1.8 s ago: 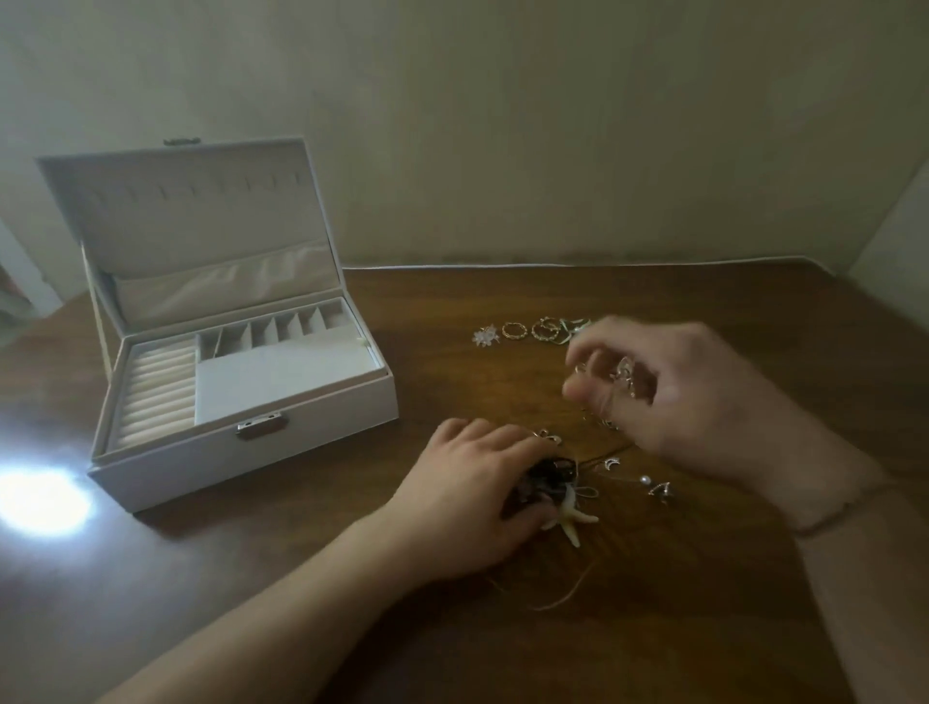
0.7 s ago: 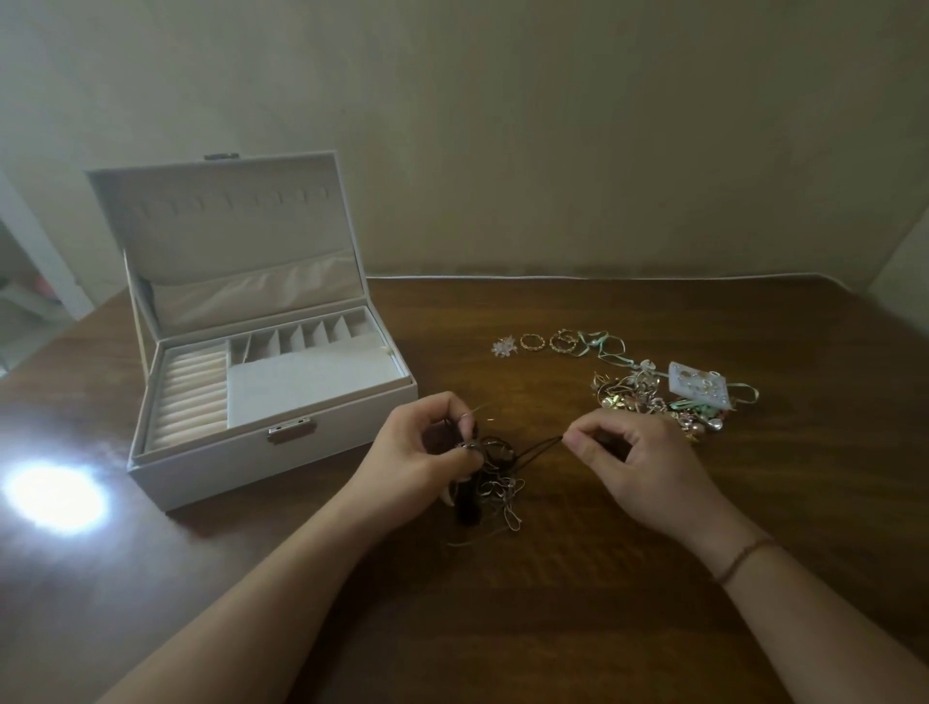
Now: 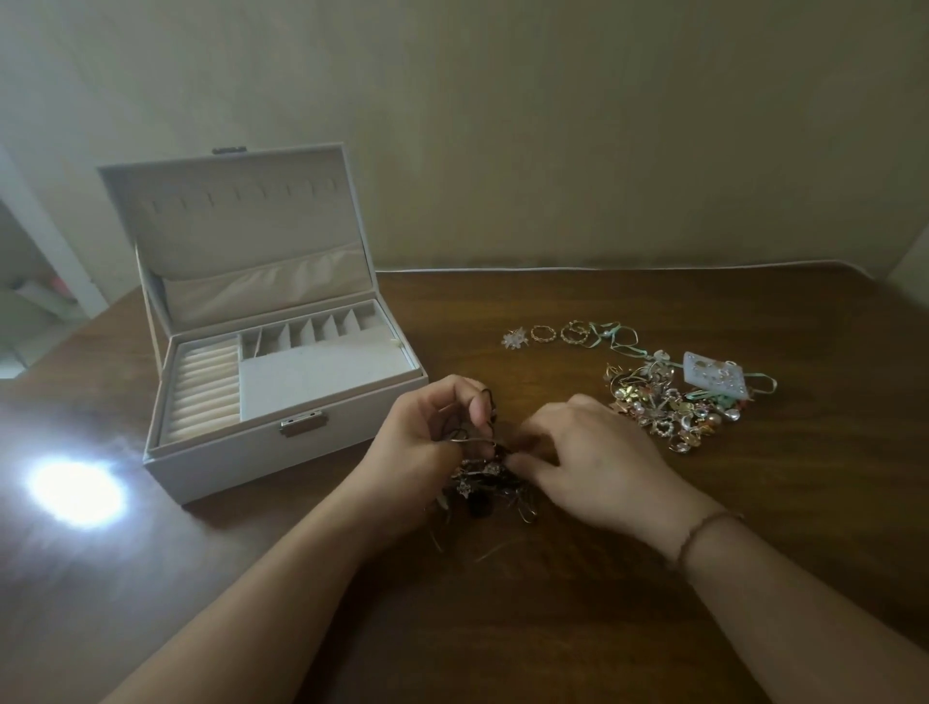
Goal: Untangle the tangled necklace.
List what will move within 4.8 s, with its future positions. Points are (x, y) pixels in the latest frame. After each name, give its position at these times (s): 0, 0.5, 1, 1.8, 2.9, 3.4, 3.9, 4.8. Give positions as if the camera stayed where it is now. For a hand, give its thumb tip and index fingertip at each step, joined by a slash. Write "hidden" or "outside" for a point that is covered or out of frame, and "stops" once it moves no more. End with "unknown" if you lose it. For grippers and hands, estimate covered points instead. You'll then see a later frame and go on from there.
tangled bunch of necklaces: (482, 472) (489, 474) (506, 475) (532, 480) (471, 490) (459, 479) (483, 486) (514, 499)
crescent moon and pearl earring: (651, 480) (651, 480) (651, 480) (651, 480) (651, 480) (651, 480) (651, 480) (684, 472)
left hand: (457, 460)/(484, 432) (425, 434)/(466, 429) (418, 356)/(414, 415) (536, 491)/(539, 476) (423, 491)/(452, 471) (420, 479)/(384, 478) (367, 497)/(390, 485) (516, 515)/(514, 478)
right hand: (500, 445)/(499, 430) (661, 354)/(637, 351) (664, 345)/(653, 347) (592, 480)/(575, 461) (540, 456)/(544, 442) unknown

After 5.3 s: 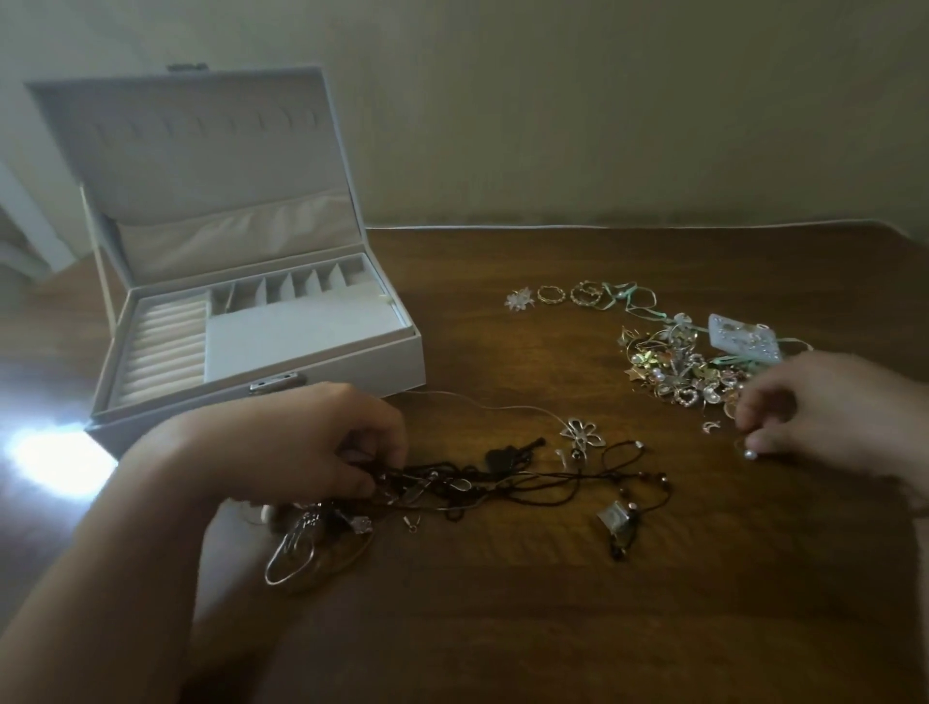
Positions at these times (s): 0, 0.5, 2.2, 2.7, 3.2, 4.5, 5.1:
tangled bunch of necklaces: (436, 486) (416, 498) hidden hidden (477, 503) (425, 450) (460, 438)
left hand: (377, 482)/(403, 471) (386, 522)/(362, 541) unknown
right hand: (736, 452)/(728, 436) (486, 452)/(457, 426) unknown

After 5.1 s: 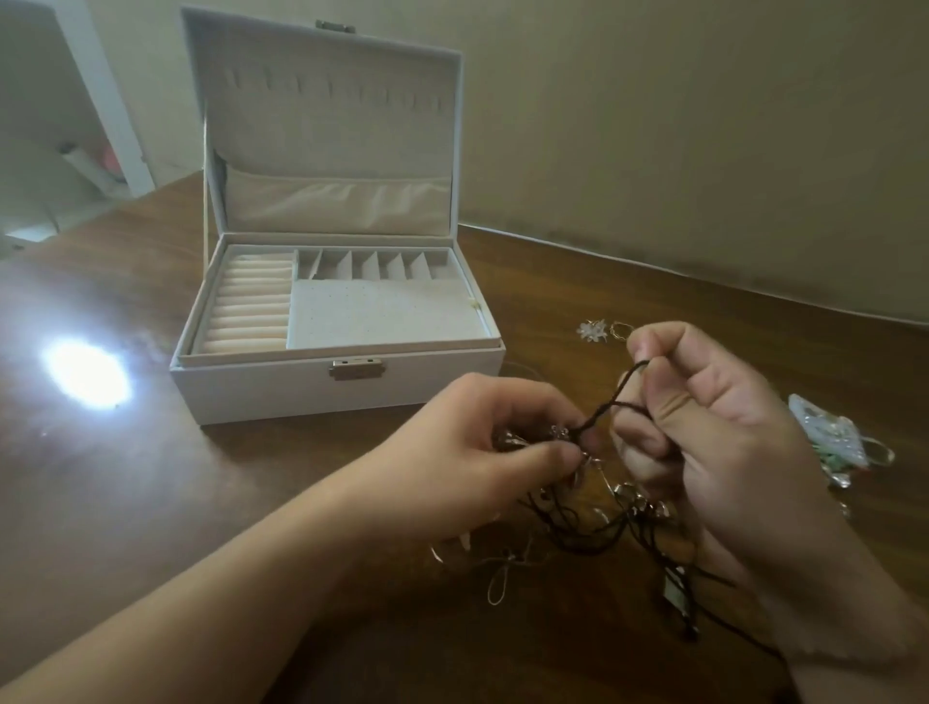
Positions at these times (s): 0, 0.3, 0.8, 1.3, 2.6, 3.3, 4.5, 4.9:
tangled bunch of necklaces: (566, 479) (571, 477) (575, 475) (587, 468) (554, 495) (572, 495) (577, 481) (567, 470)
left hand: (579, 454)/(600, 453) (558, 416)/(595, 441) (565, 469)/(591, 418) (562, 419)/(594, 404) (535, 385)/(538, 375) (595, 436)/(589, 464) (578, 422)/(580, 439) (568, 399)/(571, 404)
right hand: (651, 363)/(633, 373) (666, 380)/(657, 400) (612, 443)/(600, 448) (645, 411)/(628, 429) (599, 478)/(582, 485) (607, 431)/(583, 456) (595, 450)/(628, 473) (581, 444)/(583, 456)

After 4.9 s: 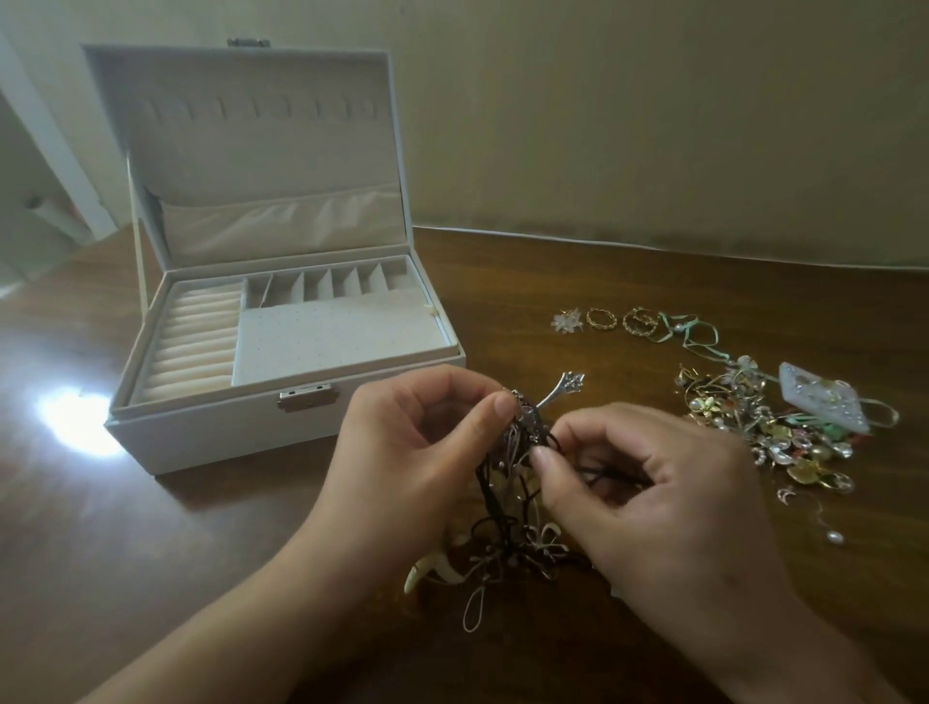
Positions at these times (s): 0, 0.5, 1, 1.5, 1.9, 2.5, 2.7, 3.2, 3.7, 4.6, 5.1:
tangled bunch of necklaces: (517, 486) (524, 468) (533, 491) (534, 508) (535, 512) (567, 497) (558, 503) (535, 525) (537, 525) (534, 516) (526, 525)
left hand: (516, 407)/(522, 411) (538, 395)/(530, 393) (543, 456)/(533, 397) (535, 438)/(550, 443) (529, 442)/(530, 447) (532, 455)/(524, 468) (533, 429)/(524, 473) (537, 458)/(537, 474) (524, 425)/(521, 455) (524, 432)/(539, 416) (534, 458)/(539, 456)
right hand: (533, 454)/(539, 467) (550, 418)/(535, 423) (555, 464)/(567, 474) (556, 443)/(566, 480) (562, 453)/(561, 492) (588, 415)/(590, 451) (575, 423)/(567, 468) (548, 444)/(545, 493) (558, 441)/(564, 499) (551, 418)/(525, 428) (557, 430)/(524, 411)

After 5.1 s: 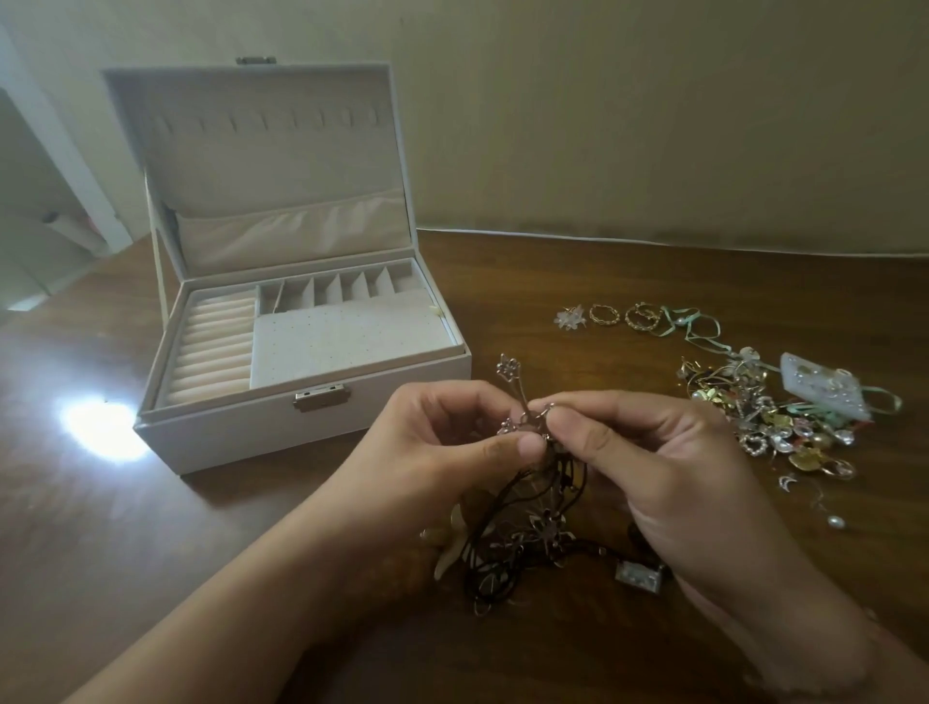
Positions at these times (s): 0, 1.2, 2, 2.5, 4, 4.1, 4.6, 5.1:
tangled bunch of necklaces: (528, 508) (523, 520) (514, 550) (487, 539) (487, 539) (487, 539) (509, 552) (487, 539)
black cord necklace with dark heart pendant: hidden hidden (721, 556) (718, 528) (530, 388) (543, 390) (533, 377) (533, 377)
left hand: (538, 449)/(542, 448) (499, 381)/(513, 400) (499, 471)/(485, 474) (614, 357)/(588, 424) (521, 238)/(520, 237) (563, 250)/(566, 247) (483, 639)/(477, 534) (406, 554)/(430, 503)
right hand: (558, 423)/(527, 405) (556, 418)/(542, 414) (684, 374)/(637, 354) (662, 378)/(626, 363) (578, 477)/(555, 396) (591, 482)/(563, 401) (627, 600)/(621, 574) (845, 561)/(856, 570)

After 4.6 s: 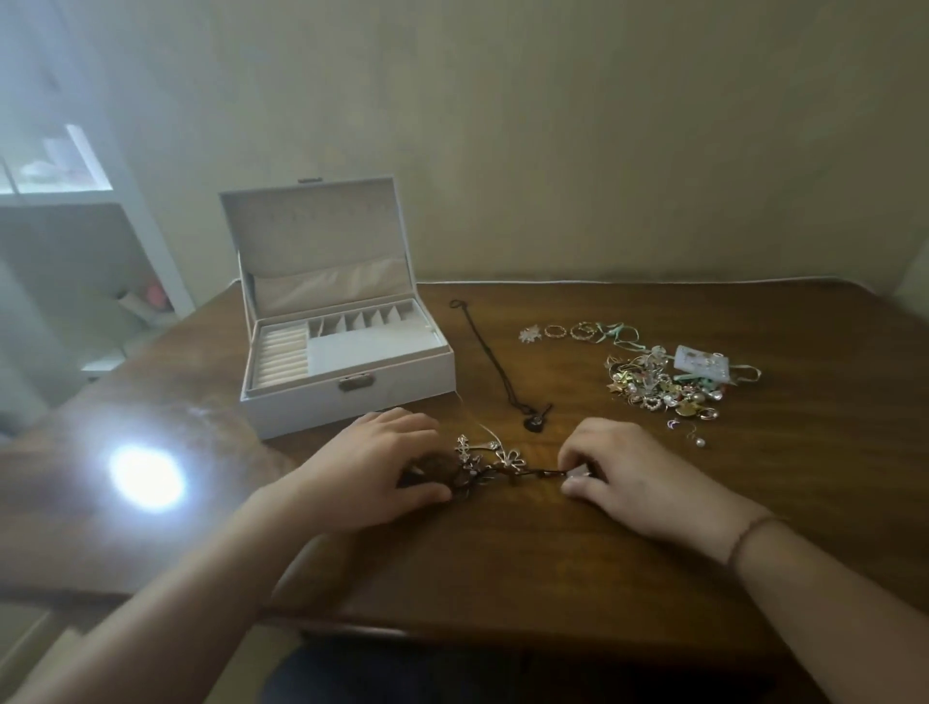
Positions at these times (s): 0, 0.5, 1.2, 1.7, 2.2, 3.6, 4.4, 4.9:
tangled bunch of necklaces: (479, 464) (466, 463) (432, 454) (426, 452) (422, 455) (385, 472) (389, 439) (376, 450)
left hand: (459, 490)/(459, 456) (413, 470)/(428, 437) (383, 390)/(386, 391) (359, 394)/(358, 407) (334, 428)/(329, 438) (310, 449)/(318, 452) (314, 460)/(320, 466) (249, 465)/(261, 479)
right hand: (552, 484)/(549, 470) (694, 457)/(692, 454) (474, 467)/(476, 461) (512, 422)/(510, 433) (500, 461)/(517, 487) (445, 454)/(456, 448) (515, 295)/(520, 308) (606, 341)/(601, 353)

